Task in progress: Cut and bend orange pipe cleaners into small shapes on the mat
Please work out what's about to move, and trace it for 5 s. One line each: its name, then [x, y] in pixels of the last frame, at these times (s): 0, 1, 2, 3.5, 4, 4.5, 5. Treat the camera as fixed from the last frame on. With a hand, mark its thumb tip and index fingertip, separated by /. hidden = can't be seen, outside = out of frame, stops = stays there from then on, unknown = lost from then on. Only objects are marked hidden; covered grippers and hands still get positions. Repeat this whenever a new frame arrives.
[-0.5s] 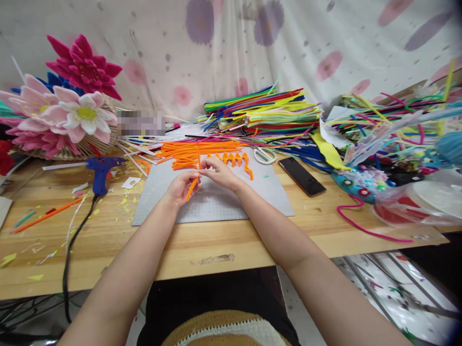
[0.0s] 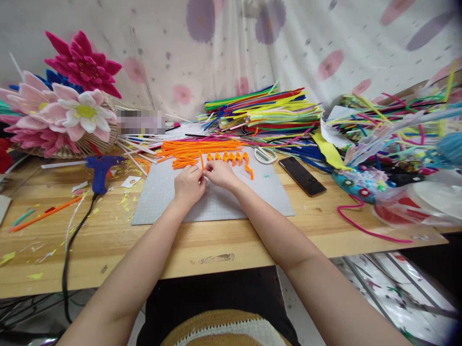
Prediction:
short orange pipe cleaner: [202, 169] [200, 167] [194, 177] [201, 179] [198, 174] [200, 173] [202, 180]
left hand: [202, 178]/[203, 182] [203, 171]/[201, 175] [196, 164]/[194, 169] [196, 166]/[192, 170] [193, 167]/[192, 169] [197, 172]/[196, 172] [203, 172]/[200, 172]
right hand: [205, 172]/[206, 176] [200, 166]/[204, 168] [193, 175]/[193, 178] [195, 169]/[196, 179] [198, 169]/[198, 176] [203, 174]/[205, 182] [201, 172]/[204, 180]

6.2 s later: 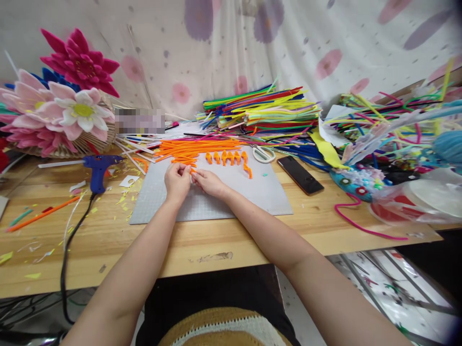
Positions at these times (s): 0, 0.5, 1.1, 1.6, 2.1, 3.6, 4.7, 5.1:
short orange pipe cleaner: [192, 171] [192, 173] [200, 180] [197, 177] [197, 167] [200, 169] [207, 167] [208, 168]
left hand: [190, 167]/[189, 170] [194, 164]/[191, 173] [197, 166]/[196, 169] [196, 165]/[197, 168] [198, 163]/[203, 164] [207, 175]/[207, 177] [211, 181]/[204, 174] [208, 177]/[199, 165]
right hand: [192, 173]/[194, 182] [192, 174]/[195, 183] [194, 174]/[198, 181] [192, 171]/[196, 181] [195, 170]/[197, 179] [202, 171]/[203, 173] [201, 168]/[211, 173] [205, 165]/[213, 170]

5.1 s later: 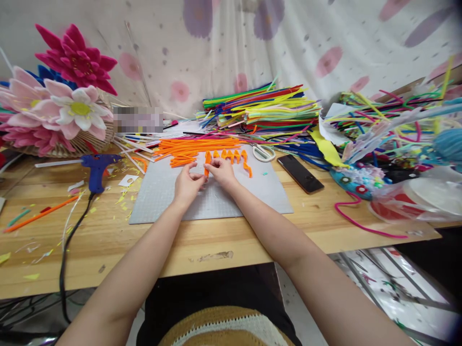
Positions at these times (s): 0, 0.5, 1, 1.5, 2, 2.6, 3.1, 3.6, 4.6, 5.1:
short orange pipe cleaner: [207, 167] [208, 168] [207, 167] [207, 166] [206, 170] [197, 167] [202, 171] stops
left hand: [208, 176]/[198, 164] [199, 168]/[189, 162] [200, 170]/[202, 164] [207, 170]/[206, 170] [205, 174]/[208, 173] [199, 171]/[201, 171] [205, 176]/[205, 178] [211, 183]/[206, 178] [205, 173]/[204, 178] [200, 177]/[204, 174]
right hand: [204, 164]/[212, 169] [203, 166]/[213, 169] [202, 163]/[213, 169] [201, 163]/[209, 169] stops

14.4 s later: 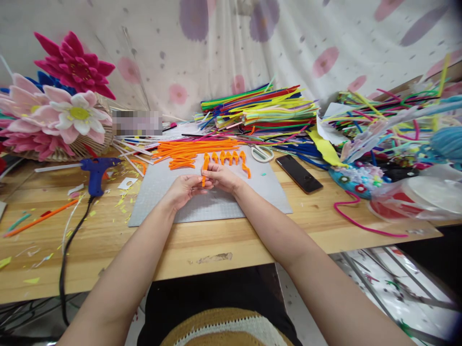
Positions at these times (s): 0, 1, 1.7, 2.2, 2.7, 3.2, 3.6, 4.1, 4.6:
short orange pipe cleaner: [204, 173] [205, 171] [207, 168] [196, 176] [196, 173] [203, 176] [205, 177] [202, 175] [193, 168]
left hand: [205, 178]/[207, 181] [210, 180]/[208, 181] [195, 174]/[196, 172] [196, 170]/[191, 169] [196, 171]/[194, 173] [204, 181]/[204, 183] [204, 181]/[204, 186] [204, 173]/[198, 180] [189, 164]/[188, 171]
right hand: [200, 173]/[206, 173] [200, 169]/[208, 172] [202, 164]/[209, 169] [195, 179]/[200, 179] [198, 174]/[200, 177] [205, 176]/[207, 180] [204, 177]/[208, 180] [202, 173]/[204, 177] [199, 170]/[200, 176]

